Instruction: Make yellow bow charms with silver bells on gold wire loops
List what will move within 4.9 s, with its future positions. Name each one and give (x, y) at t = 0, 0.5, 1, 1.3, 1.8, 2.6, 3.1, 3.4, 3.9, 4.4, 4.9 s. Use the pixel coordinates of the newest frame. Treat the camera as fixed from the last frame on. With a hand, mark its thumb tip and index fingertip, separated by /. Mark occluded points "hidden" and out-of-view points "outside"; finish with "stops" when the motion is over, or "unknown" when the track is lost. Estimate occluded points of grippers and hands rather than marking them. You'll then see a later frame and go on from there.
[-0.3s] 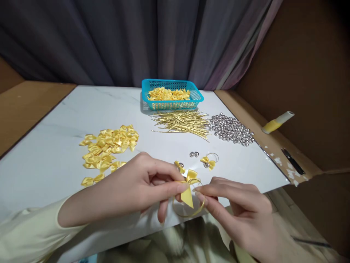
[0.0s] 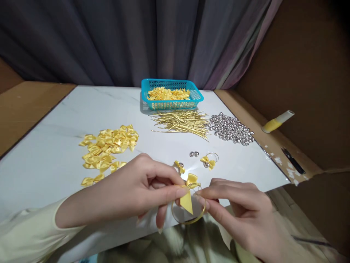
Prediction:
yellow bow charm with silver bell and gold wire loop: (189, 189) (190, 189) (190, 193) (190, 197) (190, 203) (191, 203) (191, 204) stops
left hand: (191, 194)/(187, 208) (192, 193)/(188, 208) (189, 202)/(190, 215) (189, 209)/(187, 223) (192, 220)/(185, 228) (193, 219)/(186, 227) (194, 221)/(185, 230) (196, 224)/(186, 234) (195, 224)/(184, 234) (195, 224)/(187, 235) (192, 224)/(189, 235)

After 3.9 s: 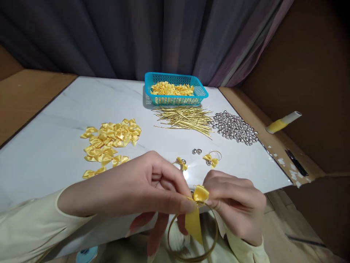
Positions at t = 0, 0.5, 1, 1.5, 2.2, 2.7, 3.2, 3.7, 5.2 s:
yellow bow charm with silver bell and gold wire loop: (197, 203) (197, 204) (196, 203) (196, 206) (195, 202) (194, 201) (196, 200) (197, 198) (195, 186)
left hand: (202, 222)/(190, 232) (202, 221)/(194, 232) (198, 222)/(196, 234) (197, 222)/(193, 238) (194, 216)/(195, 231) (197, 214)/(192, 227) (197, 209)/(191, 227) (201, 207)/(195, 225) (187, 181)/(184, 197)
right hand: (205, 196)/(198, 207) (210, 196)/(197, 211) (211, 196)/(198, 209) (215, 198)/(198, 210) (207, 193)/(196, 208) (198, 193)/(192, 202) (200, 194)/(194, 203) (203, 191)/(198, 200) (203, 193)/(202, 199)

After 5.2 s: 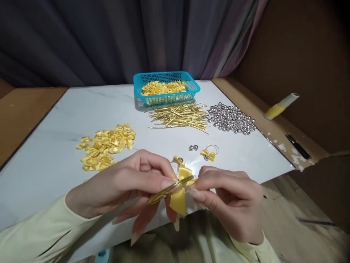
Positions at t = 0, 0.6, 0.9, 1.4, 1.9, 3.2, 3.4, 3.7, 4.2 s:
yellow bow charm with silver bell and gold wire loop: (182, 187) (182, 189) (182, 193) (182, 192) (183, 193) (181, 203) (181, 202) (182, 202) (182, 192)
left hand: (173, 183)/(171, 200) (177, 187)/(173, 207) (179, 191)/(172, 206) (177, 187)/(173, 204) (182, 189)/(171, 207) (180, 203)/(167, 220) (181, 198)/(168, 218) (180, 197)/(171, 218) (180, 204)/(171, 212)
right hand: (192, 193)/(189, 200) (191, 196)/(189, 202) (193, 199)/(188, 205) (195, 198)/(189, 207) (193, 197)/(187, 206) (208, 201)/(185, 214) (206, 202)/(186, 214) (195, 197)/(182, 212) (188, 193)/(187, 207)

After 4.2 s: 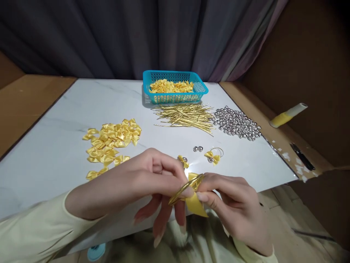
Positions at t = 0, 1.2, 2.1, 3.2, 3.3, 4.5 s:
yellow bow charm with silver bell and gold wire loop: (192, 189) (186, 186) (180, 185) (178, 195) (178, 196) (179, 193)
left hand: (193, 201)/(184, 208) (164, 192)/(158, 207) (167, 188)/(158, 201) (174, 195)/(161, 215) (176, 197)/(161, 217) (172, 196)/(163, 214)
right hand: (197, 191)/(196, 205) (201, 179)/(195, 179) (203, 180)/(184, 193) (190, 178)/(182, 193) (190, 178)/(183, 193) (180, 187)/(184, 193)

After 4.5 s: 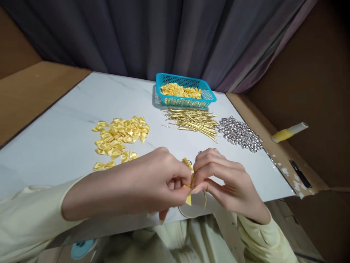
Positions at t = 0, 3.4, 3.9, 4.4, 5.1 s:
yellow bow charm with silver bell and gold wire loop: (190, 191) (199, 186) (194, 190) (192, 192) (193, 195)
left hand: (183, 193)/(174, 209) (180, 196)/(168, 210) (186, 202)/(183, 208) (181, 201)/(176, 208) (182, 204)/(179, 208)

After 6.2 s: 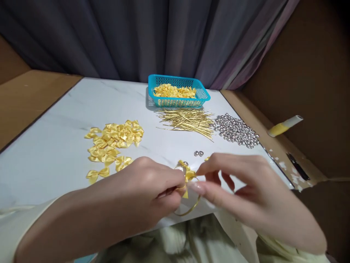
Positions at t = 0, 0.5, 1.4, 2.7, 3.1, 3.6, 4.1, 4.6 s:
yellow bow charm with silver bell and gold wire loop: (188, 180) (192, 191) (192, 191) (192, 192) (193, 193) (193, 193) (193, 194) (195, 191)
left hand: (172, 186)/(162, 203) (188, 197)/(173, 217) (185, 194)/(182, 210) (187, 195)/(187, 204) (191, 195)/(186, 212) (194, 194)/(190, 211) (194, 193)/(188, 214) (189, 193)/(170, 222)
right hand: (196, 181)/(204, 189) (204, 207)/(206, 222) (200, 201)/(200, 202) (199, 201)/(202, 206) (201, 201)/(197, 198) (208, 199)/(198, 198) (206, 198)/(198, 201) (205, 187)/(202, 194)

